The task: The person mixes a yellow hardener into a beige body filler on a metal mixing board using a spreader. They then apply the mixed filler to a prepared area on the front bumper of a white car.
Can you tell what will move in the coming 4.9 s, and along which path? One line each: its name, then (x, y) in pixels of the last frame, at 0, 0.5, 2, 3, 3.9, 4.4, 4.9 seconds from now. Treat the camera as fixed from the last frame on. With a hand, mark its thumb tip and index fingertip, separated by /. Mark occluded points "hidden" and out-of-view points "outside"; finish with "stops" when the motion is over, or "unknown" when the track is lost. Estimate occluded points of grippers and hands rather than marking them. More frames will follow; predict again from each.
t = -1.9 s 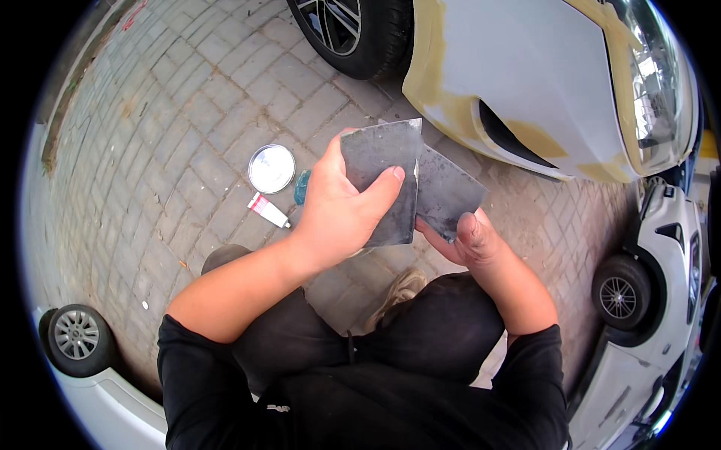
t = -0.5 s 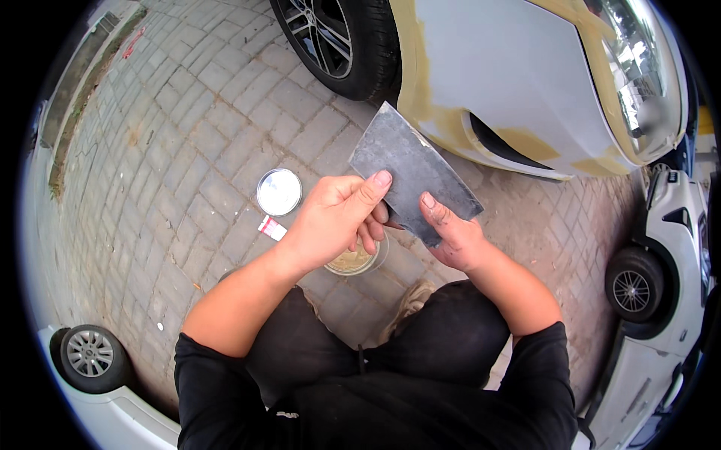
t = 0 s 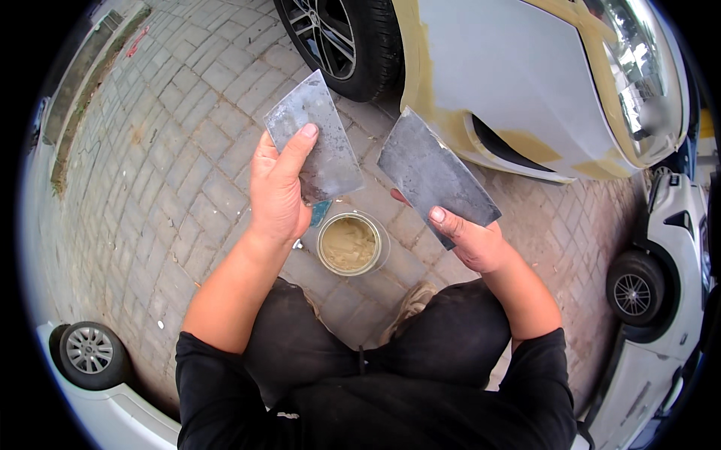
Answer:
metal mixing board: (315, 137) (356, 166) (452, 233) (445, 204) (314, 147) (320, 140) (318, 135)
metal spreader: (437, 178) (434, 221) (473, 239) (467, 210) (384, 213) (343, 248) (361, 229)
left hand: (311, 130)/(318, 117) (370, 165)/(363, 150) (453, 224)/(456, 220) (443, 196)/(446, 205) (302, 141)/(268, 99) (315, 124)/(321, 113) (311, 130)/(316, 121)
right hand: (434, 211)/(414, 164) (413, 284)/(397, 165) (476, 249)/(476, 253) (454, 248)/(474, 194) (387, 211)/(382, 212) (352, 263)/(348, 241) (353, 239)/(357, 227)

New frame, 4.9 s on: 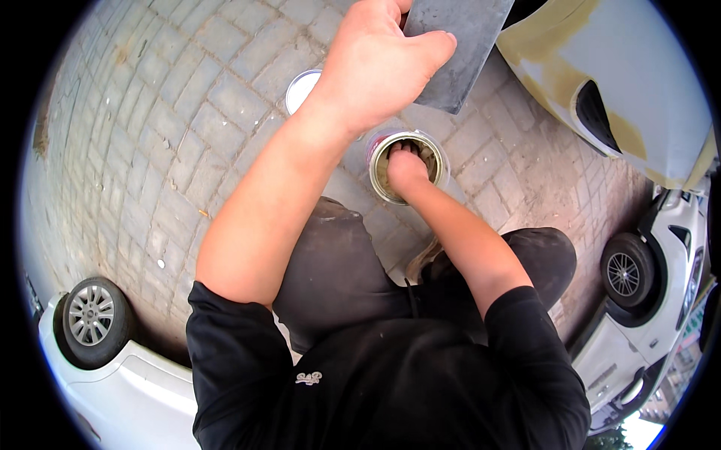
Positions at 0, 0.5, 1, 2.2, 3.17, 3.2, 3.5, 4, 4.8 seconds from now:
metal mixing board: (460, 45) (468, 43) (469, 47) (548, 140) (546, 94) (542, 87) (535, 122) (532, 119) (512, 82)
metal spreader: (406, 147) (410, 160) (416, 178) (584, 223) (507, 177) (476, 171) (399, 190) (408, 188) (424, 185)
left hand: (456, 35)/(454, 24) (458, 33)/(464, 20) (462, 36)/(467, 23) (533, 125)/(562, 111) (512, 54)/(545, 40) (486, 29)/(521, 22) (491, 18)/(539, 0) (463, 24)/(502, 20) (455, 0)/outside
right hand: (396, 158)/(400, 145) (394, 174)/(393, 173) (419, 185)/(414, 175) (572, 257)/(588, 241) (509, 190)/(486, 150) (500, 191)/(471, 156) (423, 197)/(400, 186) (391, 189)/(389, 186) (444, 195)/(419, 184)

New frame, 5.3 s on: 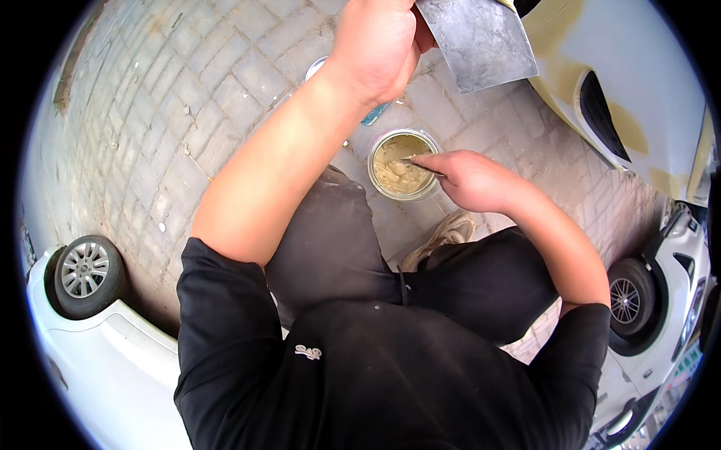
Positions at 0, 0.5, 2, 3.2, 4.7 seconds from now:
metal mixing board: (479, 34) (489, 47) (462, 20) (534, 94) (521, 44)
metal spreader: (424, 166) hidden (460, 155) (584, 177) (608, 101)
left hand: outside outside outside (503, 60)/(553, 64) (476, 30)/(493, 51)
right hand: (447, 176)/(417, 159) (405, 175)/(398, 174) (480, 166)/(449, 152) (565, 221)/(590, 192) (631, 132)/(622, 109)

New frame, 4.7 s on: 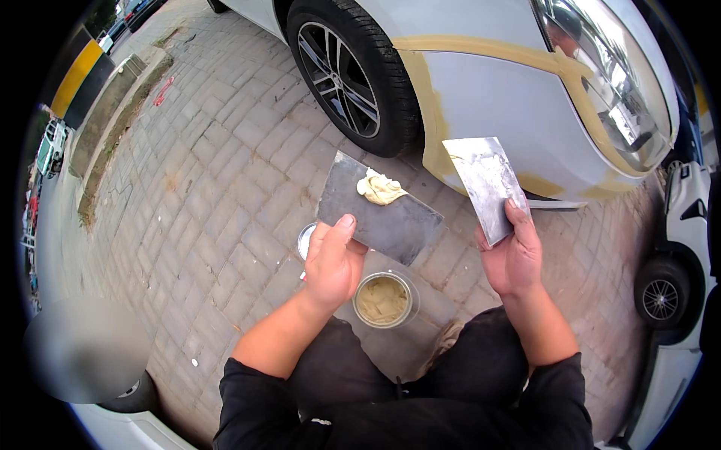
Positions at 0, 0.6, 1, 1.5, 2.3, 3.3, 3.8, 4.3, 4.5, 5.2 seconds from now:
metal mixing board: (379, 209) (394, 226) (392, 219) (404, 242) (424, 263) (432, 272) (454, 291) (452, 289) (462, 286) (456, 286)
metal spreader: (488, 187) (441, 220) (478, 192) (494, 236) (454, 234) (420, 200) (479, 235) (481, 247) (479, 245) (470, 237)
left hand: (349, 217)/(360, 226) (392, 257)/(400, 226) (366, 235)/(381, 211) (363, 239)/(383, 214) (382, 248)/(409, 234) (400, 255)/(422, 246) (429, 266)/(448, 263) (425, 268)/(447, 263) (427, 262)/(452, 255) (431, 271)/(446, 268)
right hand: (516, 196)/(505, 182) (452, 234)/(436, 219) (482, 220)/(473, 197) (467, 260)/(472, 220) (424, 275)/(416, 245) (417, 286)/(413, 240) (464, 237)/(443, 237) (484, 242)/(442, 243) (438, 258)/(415, 253) (466, 239)/(436, 245)

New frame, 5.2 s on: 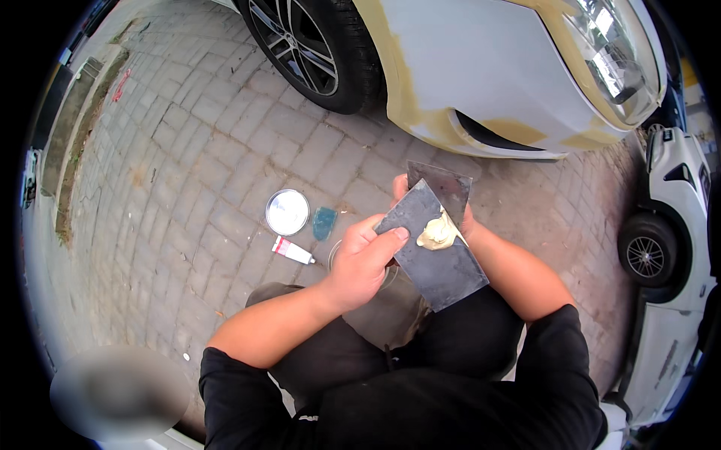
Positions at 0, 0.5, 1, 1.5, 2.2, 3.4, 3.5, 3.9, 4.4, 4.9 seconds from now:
metal mixing board: (433, 245) (435, 243) (371, 166) (408, 186) (385, 177) (459, 189) (458, 194) (445, 204) (442, 202) (423, 224)
metal spreader: (443, 189) (409, 174) (406, 140) (435, 160) (412, 155) (491, 169) (491, 171) (477, 172) (478, 170) (447, 195)
round metal can lid: (287, 211) (287, 211) (287, 211) (294, 211) (287, 197) (340, 243) (345, 260) (358, 273) (364, 269) (355, 261)
left hand: (402, 230)/(419, 225) (396, 223)/(413, 214) (328, 162)/(349, 153) (301, 214)/(280, 197) (297, 214)/(280, 195) (336, 231)/(347, 220) (345, 251)/(355, 241) (361, 248)/(366, 236) (363, 295)/(385, 252) (297, 254)/(300, 235)
right hand: (439, 191)/(405, 200) (404, 180)/(389, 185) (417, 165)/(400, 151) (445, 187)/(436, 170) (418, 177)/(410, 167) (496, 197)/(480, 179) (497, 201)/(481, 180) (487, 205)/(471, 183) (489, 200)/(476, 184) (456, 220)/(447, 208)

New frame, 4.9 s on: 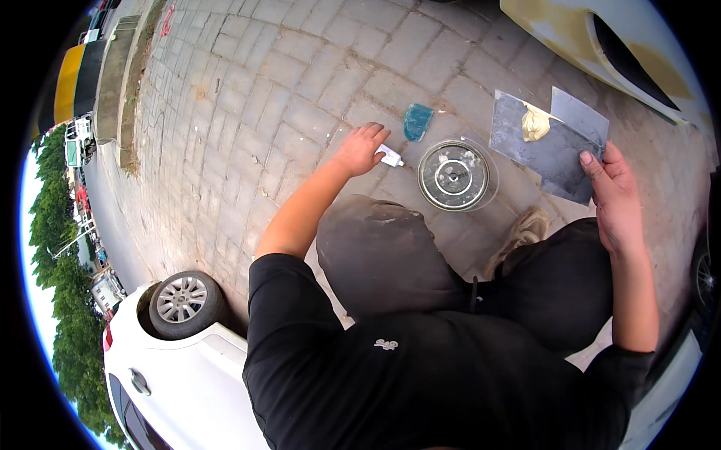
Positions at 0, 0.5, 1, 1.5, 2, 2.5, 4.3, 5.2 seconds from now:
metal mixing board: (544, 146) (460, 182) (467, 182) (467, 182) (467, 182) (467, 182) (467, 182) (473, 177)
metal spreader: (578, 118) (483, 166) (484, 163) (484, 163) (484, 163) (484, 163) (484, 163) (502, 158)
white and red hardener tube: (388, 155) (387, 148) (399, 175) (400, 195) (401, 193) (401, 191) (386, 130) (385, 140)
left hand: (382, 153)/(387, 132) (386, 161)/(380, 143) (424, 159)/(417, 166) (434, 167)/(426, 179) (437, 172)/(428, 185) (437, 171)/(429, 185) (397, 114)/(391, 116) (386, 94)/(385, 89)
right hand: (585, 155)/(574, 134) (485, 182)/(480, 179) (447, 174)/(449, 185) (431, 176)/(414, 186) (432, 178)/(415, 188) (434, 178)/(416, 189) (451, 171)/(458, 174) (501, 171)/(508, 169)

